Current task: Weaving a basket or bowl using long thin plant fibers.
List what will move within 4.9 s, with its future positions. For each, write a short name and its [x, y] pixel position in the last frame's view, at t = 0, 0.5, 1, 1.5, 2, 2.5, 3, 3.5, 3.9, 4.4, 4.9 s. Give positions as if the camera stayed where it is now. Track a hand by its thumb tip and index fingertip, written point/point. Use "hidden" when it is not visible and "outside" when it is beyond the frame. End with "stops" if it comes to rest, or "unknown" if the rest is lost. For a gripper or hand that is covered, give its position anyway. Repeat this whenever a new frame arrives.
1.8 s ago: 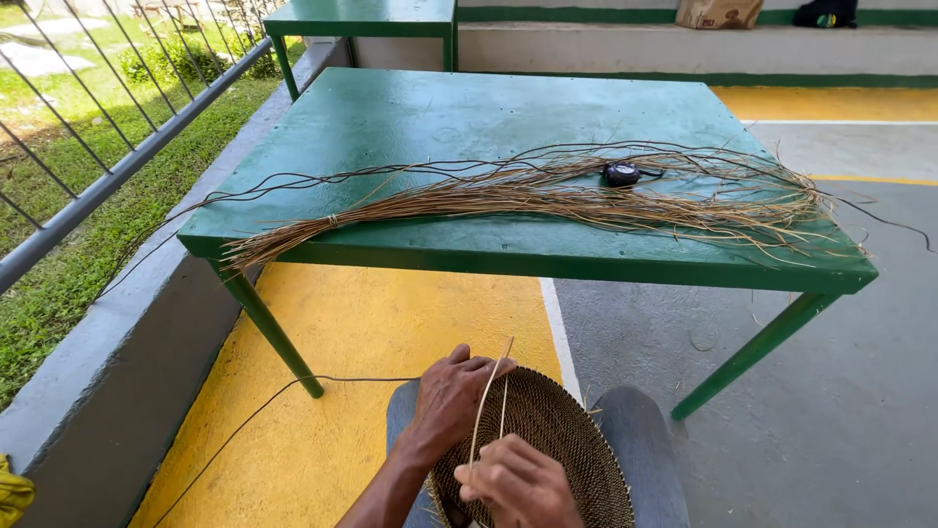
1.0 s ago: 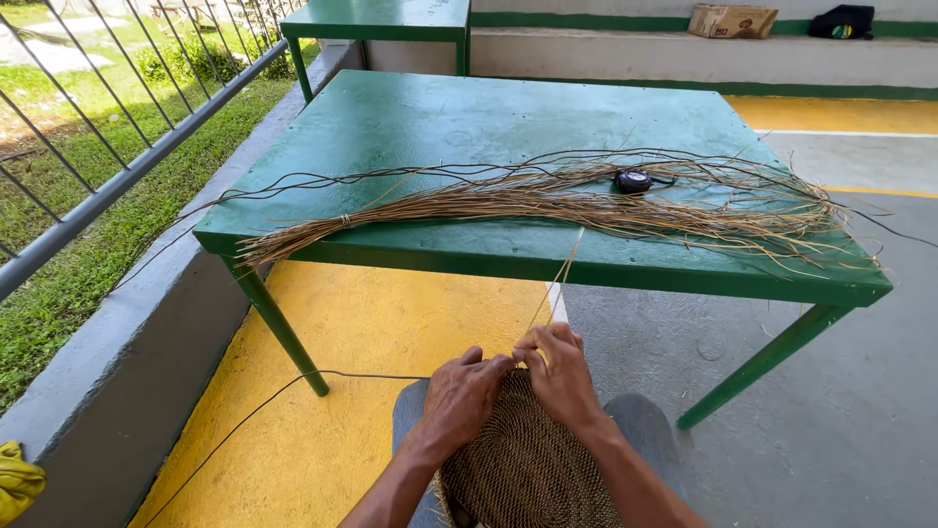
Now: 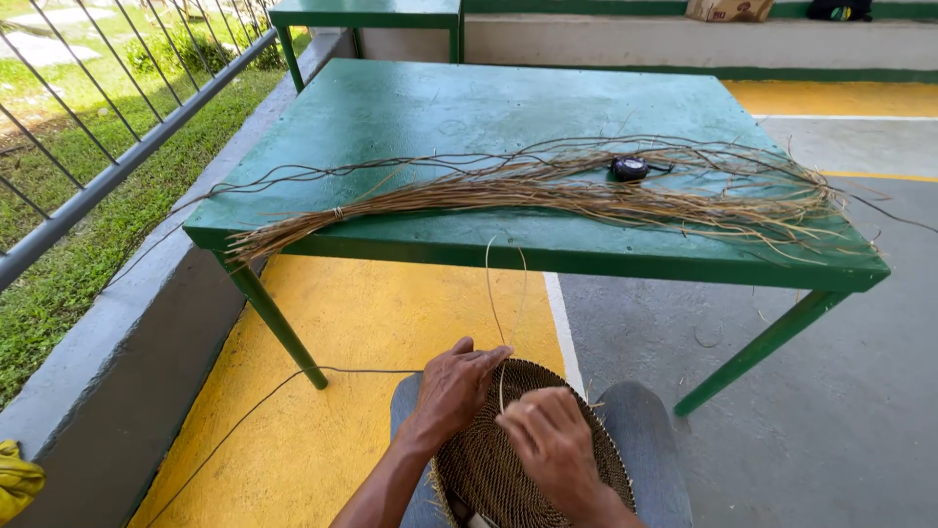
thin pale weaving strand: [488, 279] [493, 395] [496, 406] [542, 403] [508, 394] [515, 387] [520, 370] [511, 360] [524, 376] [484, 393] [585, 395]
left hand: [495, 370]/[506, 350] [490, 368]/[508, 348] [494, 374]/[499, 372] [496, 366]/[506, 344] [495, 364]/[500, 353] [496, 366]/[500, 360] [493, 370]/[513, 357] [496, 370]/[511, 359] [496, 385]/[508, 361] [493, 370]/[508, 352] [512, 369]/[533, 344]
right hand: [498, 419]/[507, 404] [470, 431]/[472, 439] [486, 333]/[480, 319] [513, 339]/[511, 334] [508, 346]/[507, 352] [518, 367]/[521, 357] [510, 334]/[511, 332] [504, 419]/[494, 408] [487, 428]/[483, 415] [482, 463]/[475, 461] [546, 369]/[549, 352]

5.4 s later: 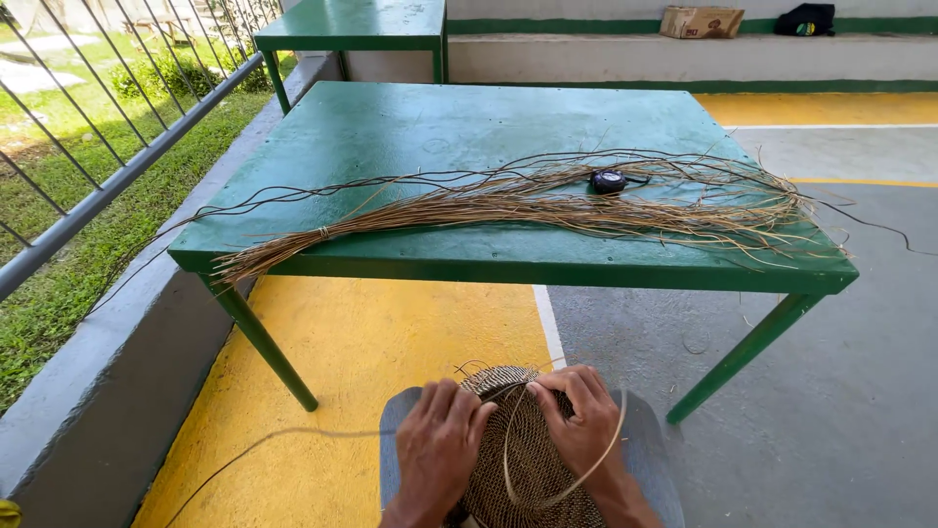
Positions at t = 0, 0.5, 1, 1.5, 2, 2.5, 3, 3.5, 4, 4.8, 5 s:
thin pale weaving strand: [569, 491] [566, 476] [565, 470] [563, 439] [533, 285] [500, 292] [479, 450] [497, 398] [524, 401] [514, 407] [523, 413]
long dark fiber strand: [264, 439] [287, 425] [270, 422] [318, 431] [276, 422] [271, 417] [275, 416] [258, 424] stops
left hand: [493, 407]/[473, 405] [501, 388]/[495, 381] [503, 392]/[502, 388] [498, 379]/[501, 370] [496, 384]/[512, 365] [489, 376]/[509, 355] [483, 377]/[504, 356] [481, 384]/[501, 356] [484, 375]/[492, 354] [484, 377]/[491, 365] [485, 376]/[490, 366]
right hand: [533, 390]/[542, 386] [537, 393]/[543, 379] [526, 384]/[542, 380] [524, 388]/[538, 369] [523, 354]/[529, 355] [509, 379]/[516, 362] [475, 462]/[471, 467] [502, 341]/[498, 335] [504, 350]/[505, 345] [506, 358]/[505, 357] [535, 357]/[545, 335]

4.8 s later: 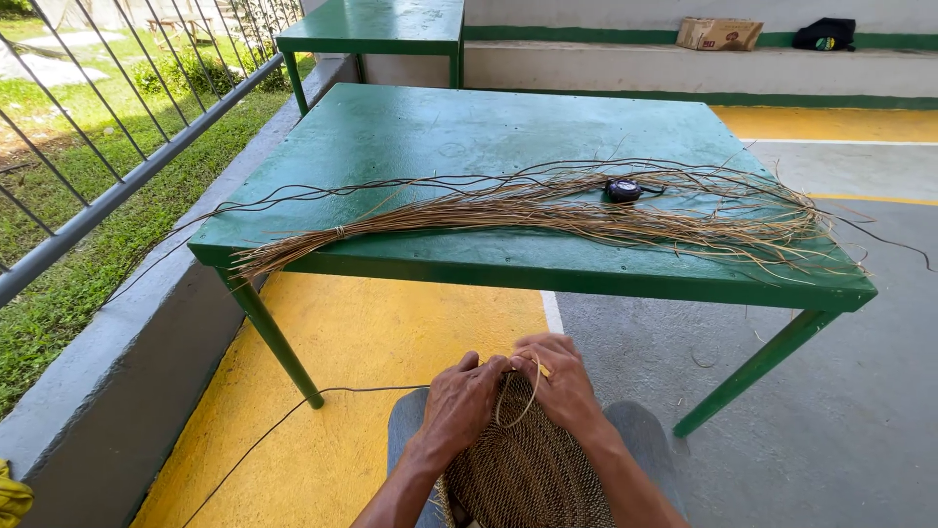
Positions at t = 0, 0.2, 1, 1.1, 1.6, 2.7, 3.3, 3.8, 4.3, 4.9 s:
thin pale weaving strand: [525, 409] [534, 416] [518, 363] [519, 354] [517, 382] [502, 301] [492, 296] [493, 403] [496, 438] [550, 416]
right hand: [519, 361]/[517, 360] [549, 361]/[559, 339] [538, 363]/[533, 354] [530, 393]/[523, 381] [499, 431]/[498, 403] [517, 384]/[517, 377] [520, 381]/[520, 368] [486, 441]/[484, 446] [470, 492]/[460, 479] [510, 351]/[507, 350]

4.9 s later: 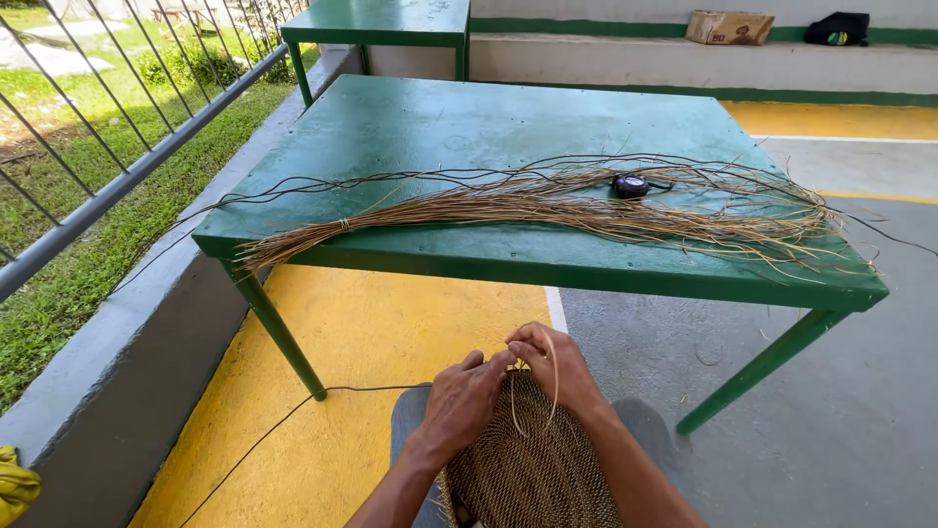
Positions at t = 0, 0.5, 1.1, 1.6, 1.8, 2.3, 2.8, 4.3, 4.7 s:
woven brown basket: [528, 459] [525, 458] [525, 458] [525, 459] [527, 458] [530, 461] [534, 455] [557, 453] [557, 453]
thin pale weaving strand: [553, 411] [558, 419] [539, 419] [536, 395] [534, 385] [507, 365] [503, 403] [613, 493] [610, 471]
long dark fiber strand: [281, 419] [280, 418] [280, 412] [278, 407] [274, 402] [277, 410] [287, 417] [323, 413] [338, 437]
left hand: [499, 378]/[510, 355] [498, 375]/[508, 352] [503, 373]/[506, 364] [504, 377]/[500, 372] [502, 379]/[507, 364] [503, 382]/[511, 363] [498, 381]/[503, 361] [554, 391]/[519, 379] [538, 384]/[522, 380]
right hand: [512, 346]/[510, 344] [515, 346]/[513, 345] [517, 357]/[513, 358] [513, 360]/[518, 356] [507, 349]/[512, 349] [514, 405]/[507, 392] [502, 457]/[496, 442] [582, 393]/[581, 378] [582, 388]/[579, 376]

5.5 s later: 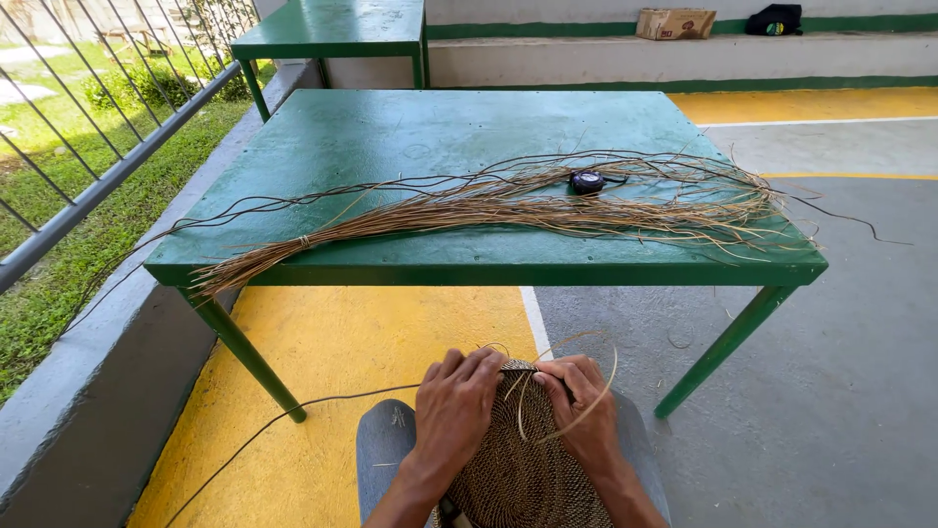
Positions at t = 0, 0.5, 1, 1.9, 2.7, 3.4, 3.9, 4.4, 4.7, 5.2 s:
thin pale weaving strand: [572, 425] [581, 424] [543, 333] [513, 287] [486, 444] [570, 433] [556, 422] [560, 416] [560, 417] [559, 406]
left hand: [502, 377]/[499, 362] [502, 378]/[513, 357] [499, 379]/[505, 365] [496, 375]/[515, 355] [487, 365]/[497, 355] stops
right hand: [540, 375]/[542, 365] [547, 377]/[545, 366] [530, 364]/[531, 357] [521, 379]/[523, 369] [479, 505]/[478, 487] [529, 327]/[526, 320] [518, 334]/[516, 333] [521, 332]/[518, 331] [511, 344]/[512, 343] [510, 348]/[509, 355]

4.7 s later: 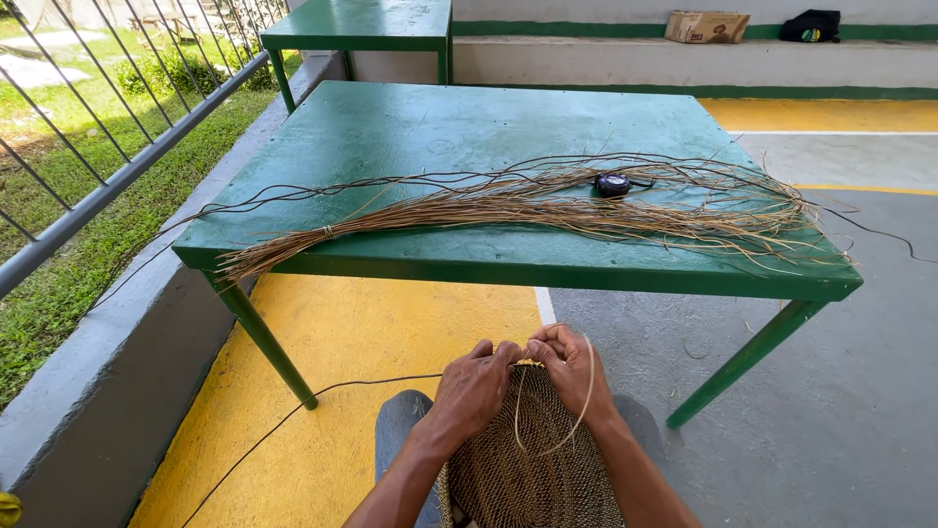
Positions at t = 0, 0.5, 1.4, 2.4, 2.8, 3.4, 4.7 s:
thin pale weaving strand: [577, 421] [576, 409] [517, 403] [511, 294] [506, 287] [500, 284] [530, 369]
long dark fiber strand: [289, 417] [289, 417] [295, 412] [277, 416] [278, 422] [272, 426] [269, 432]
left hand: [508, 366]/[513, 356] [508, 365]/[511, 358] [512, 366]/[514, 363] [499, 370]/[519, 357] [500, 372]/[516, 356] [492, 375]/[512, 355] [484, 380]/[495, 347]
right hand: [531, 344]/[531, 344] [530, 348]/[528, 355] [528, 394]/[531, 373] [526, 366]/[529, 361] [515, 386]/[514, 379] [513, 381]/[512, 370] [509, 347]/[507, 346]

